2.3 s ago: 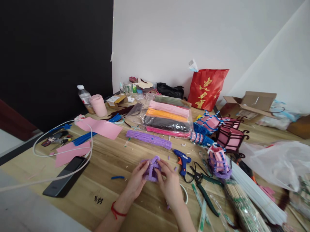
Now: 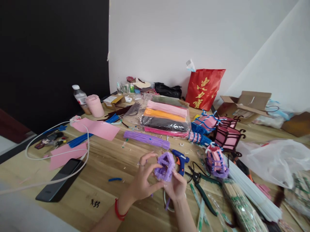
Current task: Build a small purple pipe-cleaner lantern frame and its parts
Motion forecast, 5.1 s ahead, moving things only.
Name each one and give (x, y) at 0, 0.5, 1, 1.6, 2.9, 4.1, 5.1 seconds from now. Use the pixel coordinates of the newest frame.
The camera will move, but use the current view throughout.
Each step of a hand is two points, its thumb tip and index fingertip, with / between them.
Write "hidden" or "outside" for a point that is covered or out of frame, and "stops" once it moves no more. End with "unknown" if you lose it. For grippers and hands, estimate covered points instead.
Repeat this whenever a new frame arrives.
purple pipe-cleaner lantern frame: (165, 166) (167, 161) (162, 162) (164, 162) (148, 162) (132, 148) (144, 150)
left hand: (164, 184)/(162, 168) (161, 178)/(157, 158) (159, 177)/(160, 178) (158, 174)/(159, 173) (147, 160)/(150, 158) (138, 149)/(130, 141) (130, 148)/(131, 148)
right hand: (172, 171)/(165, 164) (174, 165)/(170, 157) (167, 163)/(166, 157) (167, 163)/(169, 156) (155, 170)/(154, 166) (187, 178)/(186, 174) (204, 193)/(206, 193)

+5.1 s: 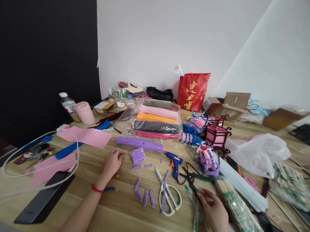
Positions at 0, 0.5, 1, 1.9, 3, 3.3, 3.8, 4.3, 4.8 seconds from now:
plastic bag of wrapped chopsticks: (236, 206) (236, 206) (236, 206) (239, 206) (253, 204) (206, 169) (203, 171) (205, 180) (204, 176)
left hand: (123, 155)/(124, 154) (135, 145)/(135, 144) (137, 144)/(137, 144) (137, 145)/(137, 144) (139, 145)/(143, 135) (171, 164)/(170, 155) (177, 186)/(170, 195) (174, 169)/(176, 187) (179, 186)/(186, 177)
right hand: (199, 193)/(201, 193) (200, 193)/(201, 194) (210, 193)/(212, 192) (234, 208)/(247, 206) (263, 204)/(255, 204) (214, 168)/(207, 162) (209, 172)/(200, 161) (214, 170)/(207, 163) (211, 169)/(206, 161)

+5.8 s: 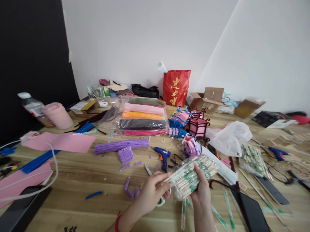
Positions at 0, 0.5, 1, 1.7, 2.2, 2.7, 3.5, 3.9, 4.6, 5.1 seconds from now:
plastic bag of wrapped chopsticks: (192, 176) (215, 187) (204, 180) stops
small bunch of wrapped chopsticks: (178, 174) (160, 175) (163, 163) (151, 170) (145, 180) stops
bare wooden chopstick: hidden hidden hidden (141, 168) (146, 167) (149, 170) (124, 181) (144, 181) (138, 187) (138, 170)
bare wooden chopstick: hidden hidden hidden (142, 168) (147, 167) (150, 170) (126, 182) (145, 181) (139, 188) (135, 191)
clear and green chopstick wrapper: hidden hidden hidden (141, 164) (147, 169) (149, 166) (179, 184) (175, 181) stops
left hand: (172, 184)/(173, 175) (140, 177)/(143, 177) (148, 177)/(149, 172) (145, 161)/(145, 166) (148, 158)/(148, 162) (151, 165)/(155, 173) (122, 160)/(121, 160) (146, 170)/(147, 170) (143, 173)/(143, 173) (139, 172)/(140, 175)
right hand: (195, 166)/(194, 162) (216, 177)/(216, 174) (170, 167)/(166, 165) (148, 174)/(148, 170) (145, 180)/(142, 190) (151, 178)/(148, 189) (179, 186)/(182, 180) (142, 191)/(136, 203) (182, 173)/(182, 170) (182, 178)/(182, 172)

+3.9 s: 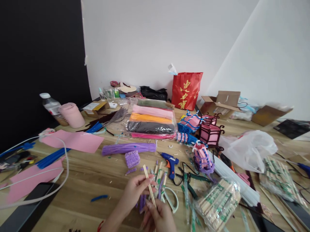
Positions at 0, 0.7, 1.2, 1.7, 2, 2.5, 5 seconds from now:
bare wooden chopstick: (150, 190) (144, 197) (144, 177) (126, 170) (130, 181) (134, 173) (144, 176)
bare wooden chopstick: (152, 190) (145, 198) (141, 200) stops
dark green-handled cutting pliers: (190, 180) (192, 181) (191, 183) (195, 182) (197, 177) (200, 175) (196, 193)
blue hot glue gun: (171, 162) (171, 162) (171, 162) (171, 161) (172, 159) (174, 163) (177, 181)
left hand: (153, 179)/(154, 178) (149, 181)/(149, 181) (145, 179)/(146, 182) (131, 174)/(130, 175) (134, 189)/(133, 190) (138, 175)/(141, 175) (151, 164)/(151, 165)
right hand: (147, 201)/(141, 213) (192, 185)/(191, 182) (191, 190)/(191, 183) (191, 189)/(196, 183) (193, 180)/(197, 175) (200, 177)/(201, 179) (197, 212)/(185, 209)

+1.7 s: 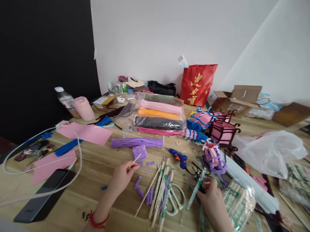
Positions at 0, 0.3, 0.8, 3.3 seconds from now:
bare wooden chopstick: (133, 163) (137, 174) (142, 167) (152, 170)
dark green-handled cutting pliers: (203, 180) (206, 177) (211, 175) (208, 195)
blue hot glue gun: (179, 157) (180, 155) (183, 161) (186, 179)
left hand: (138, 167)/(138, 168) (141, 182)/(140, 183) (146, 169)/(148, 169) (159, 160)/(159, 160)
right hand: (199, 188)/(204, 182) (202, 179)/(206, 174) (211, 177)/(211, 178) (209, 214)/(194, 208)

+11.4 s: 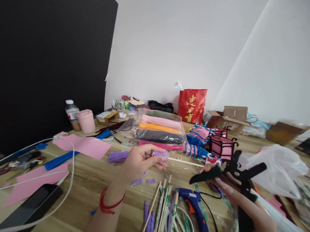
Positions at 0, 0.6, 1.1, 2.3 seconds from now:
bare wooden chopstick: (182, 162) (183, 160) (185, 158) (190, 153)
dark green-handled cutting pliers: (233, 178) (234, 177) (240, 180) (272, 181)
short folded purple pipe-cleaner piece: (161, 154) (161, 152) (162, 152) (151, 145)
left hand: (165, 157)/(167, 153) (165, 153)/(167, 150) (166, 153)/(166, 151) (155, 148)/(154, 146)
right hand: (228, 193)/(217, 176) (221, 182)/(212, 165) (222, 183)/(216, 165) (249, 181)/(238, 163)

